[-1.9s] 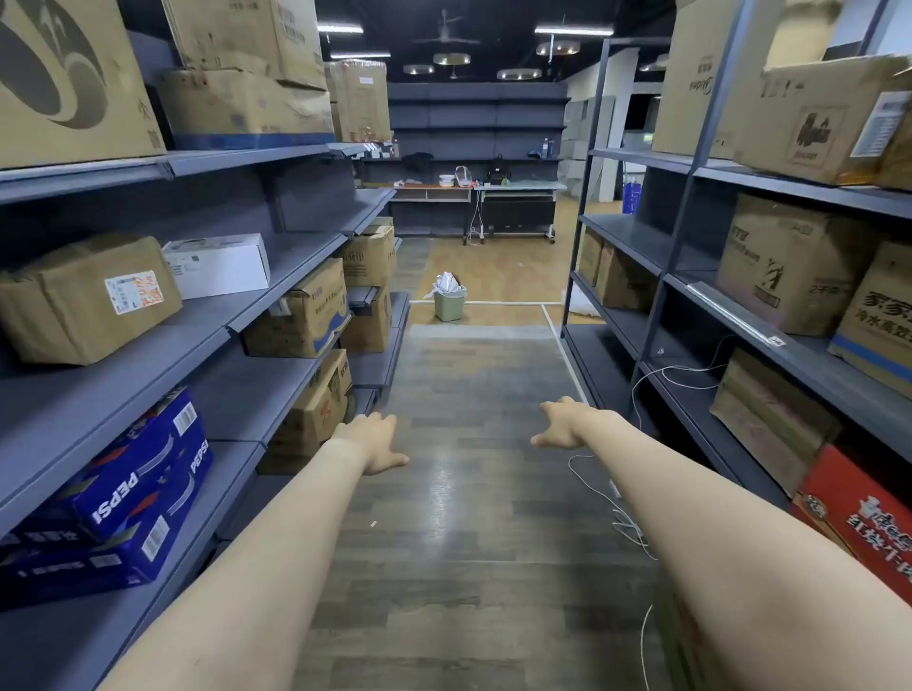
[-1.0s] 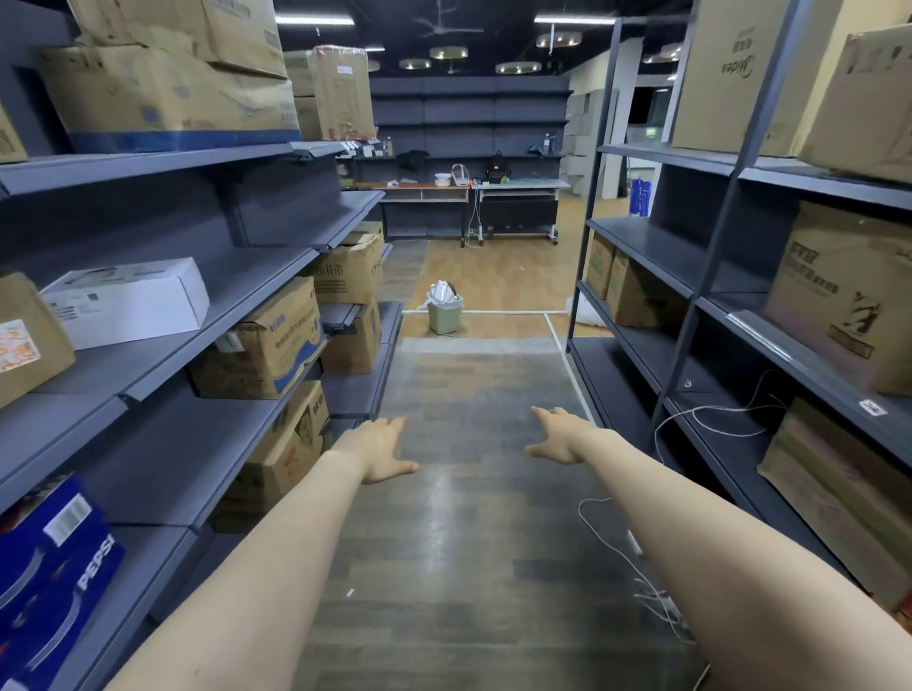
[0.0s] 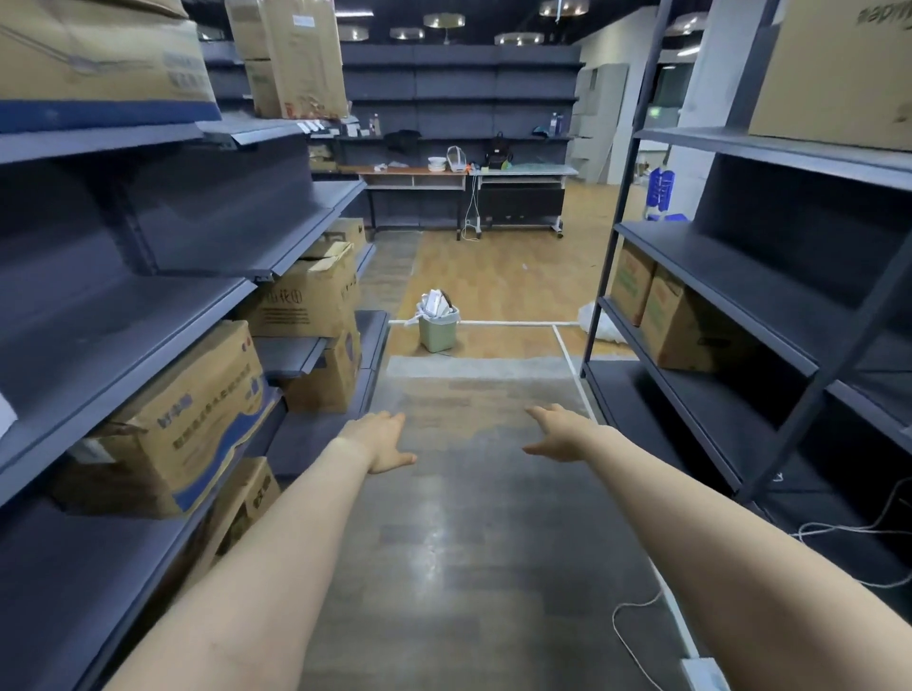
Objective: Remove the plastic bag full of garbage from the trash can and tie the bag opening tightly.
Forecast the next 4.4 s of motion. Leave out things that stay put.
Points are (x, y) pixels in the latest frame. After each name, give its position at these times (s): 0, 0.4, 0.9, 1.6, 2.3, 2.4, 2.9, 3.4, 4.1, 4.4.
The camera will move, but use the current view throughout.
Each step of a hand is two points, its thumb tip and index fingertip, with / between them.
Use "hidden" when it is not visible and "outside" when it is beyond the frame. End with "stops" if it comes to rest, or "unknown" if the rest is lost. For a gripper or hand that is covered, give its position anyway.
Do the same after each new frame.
left hand: (418, 455)/(400, 418) (463, 364)/(446, 344) (489, 315)/(474, 303) (470, 261)/(459, 255) (467, 242)/(457, 236) (463, 242)/(452, 238) (451, 223)/(441, 219) (446, 231)/(434, 232) (441, 295)/(431, 297) (442, 310)/(431, 304)
right hand: (521, 447)/(528, 404) (539, 359)/(543, 335) (550, 312)/(551, 298) (515, 261)/(515, 253) (501, 239)/(499, 234) (497, 239)/(495, 235) (478, 220)/(477, 217) (466, 226)/(462, 225) (458, 289)/(455, 287) (453, 308)/(452, 304)

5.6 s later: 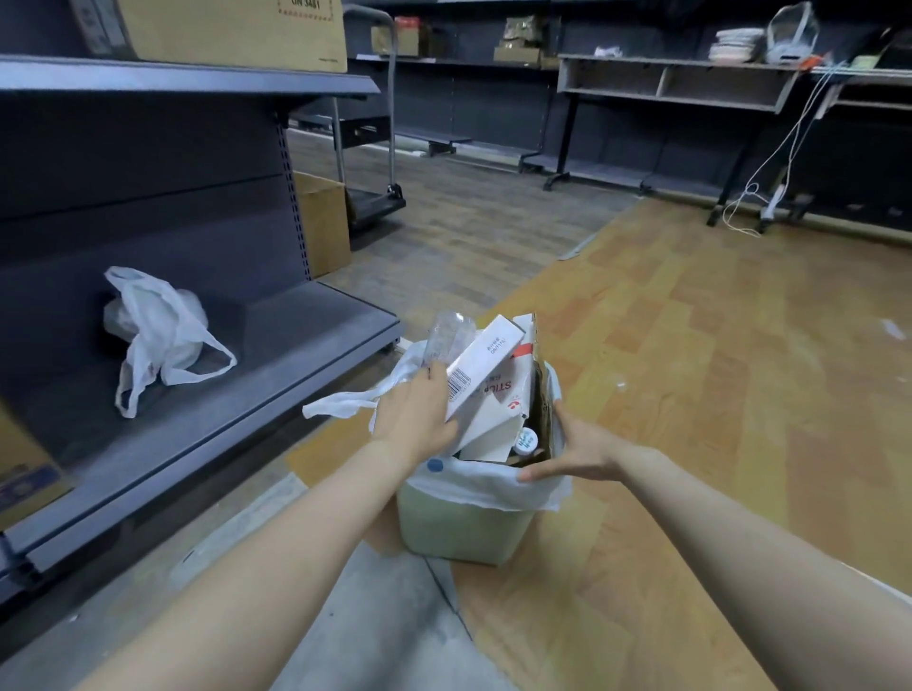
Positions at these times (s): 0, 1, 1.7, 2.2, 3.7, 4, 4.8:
white plastic garbage bag with blue print: (477, 427) (477, 427) (472, 432) (479, 420) (482, 412) stops
white Staples box: (479, 365) (501, 389) (484, 400) (491, 401) (495, 391) (473, 391) (473, 391)
left hand: (446, 407)/(431, 376) (558, 399)/(513, 315) (546, 405)/(540, 378) (534, 408)/(536, 379) (554, 418)/(557, 371) (414, 370)/(405, 344) (420, 374)/(397, 394)
right hand: (516, 479)/(532, 405) (572, 421)/(593, 435) (564, 476)/(562, 476) (589, 406)/(595, 415) (582, 301)/(583, 310) (571, 301)/(569, 305) (578, 297)/(571, 300)

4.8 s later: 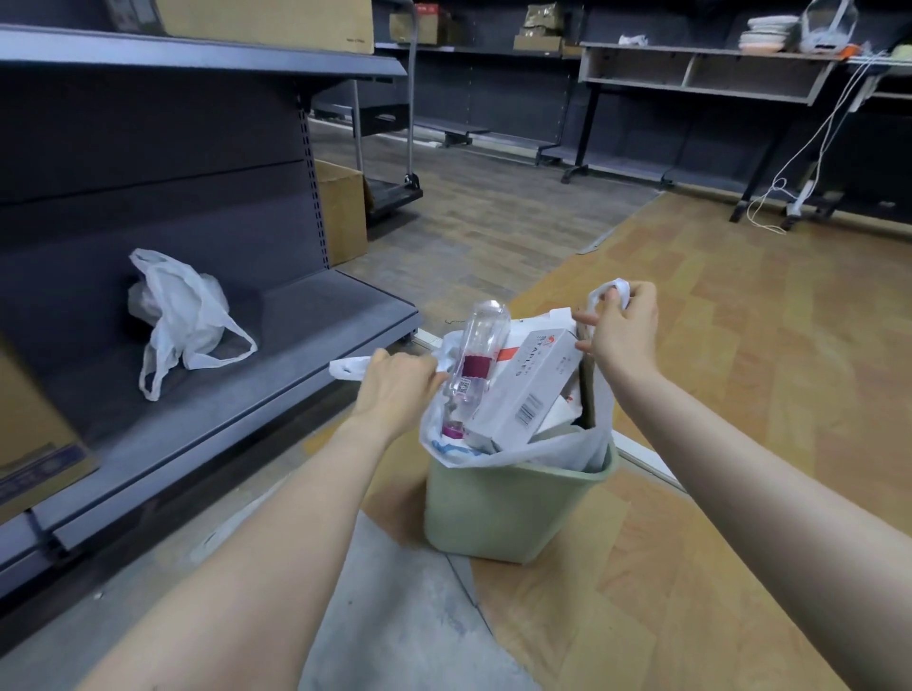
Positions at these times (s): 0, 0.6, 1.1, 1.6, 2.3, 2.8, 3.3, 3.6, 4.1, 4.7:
white plastic garbage bag with blue print: (516, 399) (527, 413) (528, 415) (518, 407) (516, 410) (504, 417) (503, 413) (503, 416) (501, 406) (512, 414)
left hand: (448, 363)/(424, 382) (444, 471)/(425, 470) (443, 387)/(437, 406) (425, 375)/(406, 374) (423, 336)/(425, 356) (395, 375)/(391, 377) (416, 325)/(419, 344) (426, 340)/(407, 338) (393, 290)/(406, 303) (457, 410)/(454, 359)
right hand: (617, 287)/(608, 290) (636, 283)/(624, 287) (637, 284)/(625, 287) (574, 316)/(590, 295) (579, 304)/(579, 311) (554, 331)/(542, 327) (559, 336)/(538, 326) (558, 316)/(559, 316) (654, 292)/(642, 272) (564, 309)/(566, 297)

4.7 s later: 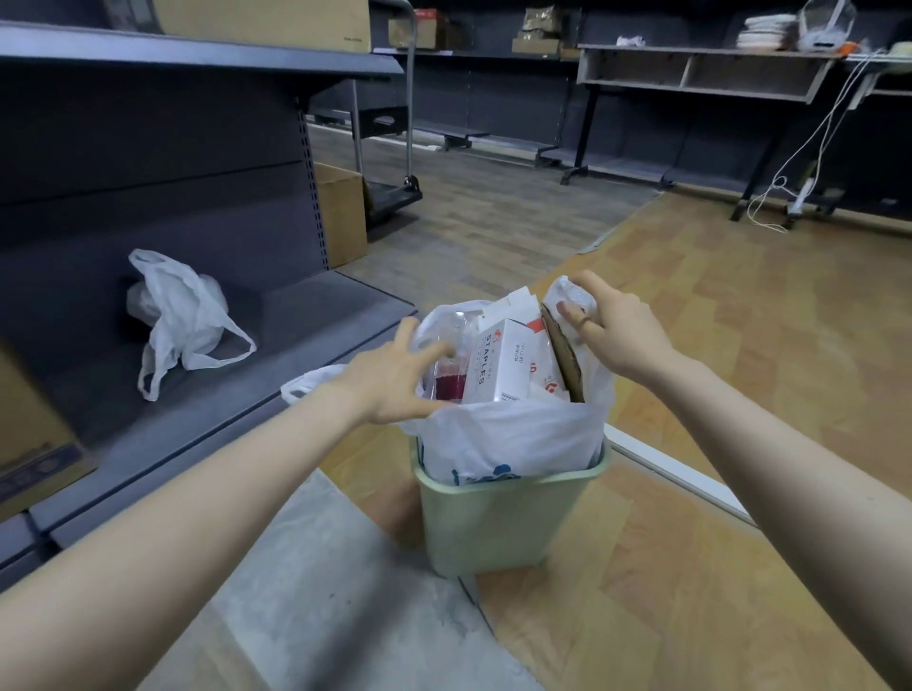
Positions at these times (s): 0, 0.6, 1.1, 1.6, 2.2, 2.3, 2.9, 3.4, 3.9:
white plastic garbage bag with blue print: (510, 406) (514, 404) (517, 390) (529, 367) (508, 396) (504, 392) (517, 357) (536, 333) (532, 378)
left hand: (455, 404)/(452, 353) (434, 427)/(421, 407) (421, 341)/(420, 355) (431, 263)/(429, 274) (445, 325)/(415, 280) (425, 316)/(391, 266) (452, 194)/(414, 219) (492, 109)/(437, 138) (563, 179)/(518, 227)
right hand: (563, 301)/(564, 289) (566, 306)/(564, 290) (643, 284)/(620, 275) (673, 223)/(658, 217) (641, 259)/(632, 258) (655, 249)/(643, 245) (649, 194)/(640, 206) (690, 99)/(675, 122) (567, 214)/(551, 234)

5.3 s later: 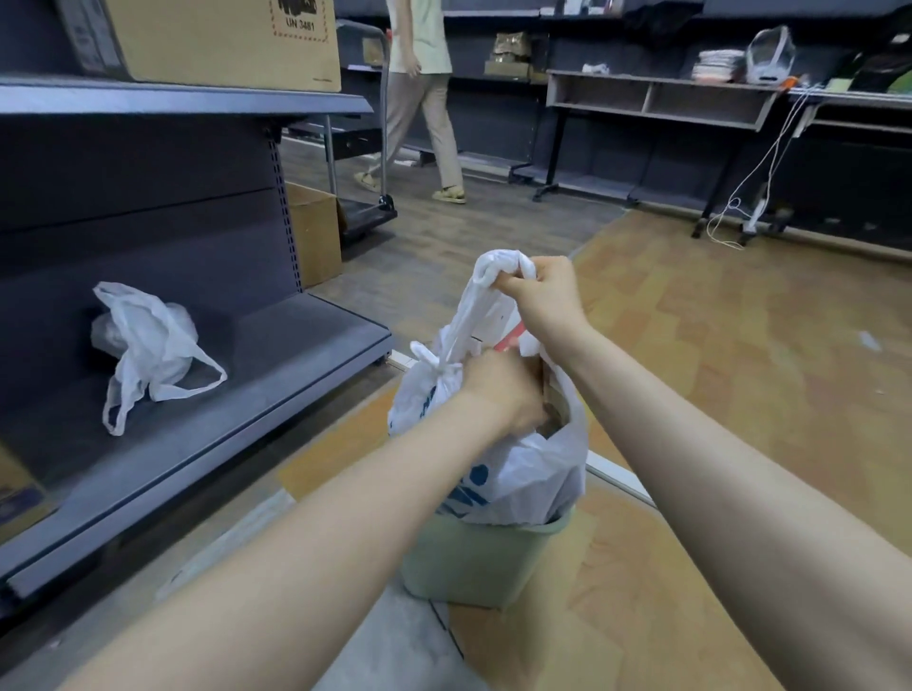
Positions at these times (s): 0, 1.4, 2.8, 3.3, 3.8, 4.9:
white plastic garbage bag with blue print: (492, 420) (499, 425) (478, 437) (478, 443) (493, 442) (492, 463)
light green trash can: (477, 553) (477, 553) (477, 553) (477, 553) (477, 553) (485, 579)
left hand: (528, 387)/(521, 387) (551, 419)/(536, 413) (511, 365)/(507, 364) (464, 321)/(495, 325) (492, 326)/(518, 351) (540, 361)/(517, 393)
right hand: (485, 278)/(497, 298) (517, 295)/(530, 323) (497, 321)/(508, 333) (479, 357)/(468, 372) (558, 302)/(535, 335) (524, 311)/(506, 315)

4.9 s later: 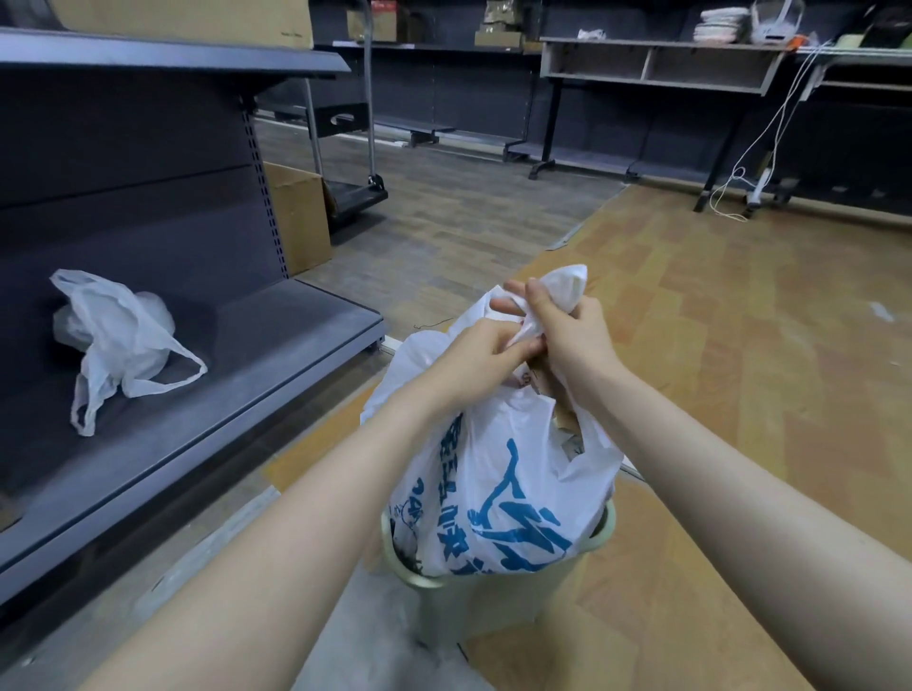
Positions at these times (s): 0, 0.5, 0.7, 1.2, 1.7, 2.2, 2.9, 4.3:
white plastic garbage bag with blue print: (492, 456) (503, 461) (505, 459) (487, 473) (476, 444) (470, 459) (465, 458) (474, 456)
light green trash can: (487, 587) (492, 592) (491, 594) (485, 603) (466, 592) (481, 602) (470, 592) (473, 585)
left hand: (544, 338)/(519, 375) (500, 357)/(511, 380) (504, 361)/(513, 378) (509, 322)/(518, 343) (442, 243)/(437, 279) (429, 334)/(370, 358) (450, 351)/(429, 362) (483, 301)/(501, 341)
right hand: (524, 281)/(504, 287) (505, 354)/(521, 360) (540, 353)/(525, 349) (524, 321)/(526, 336) (537, 282)/(545, 291) (603, 361)/(627, 380) (535, 357)/(559, 374) (540, 330)/(542, 356)

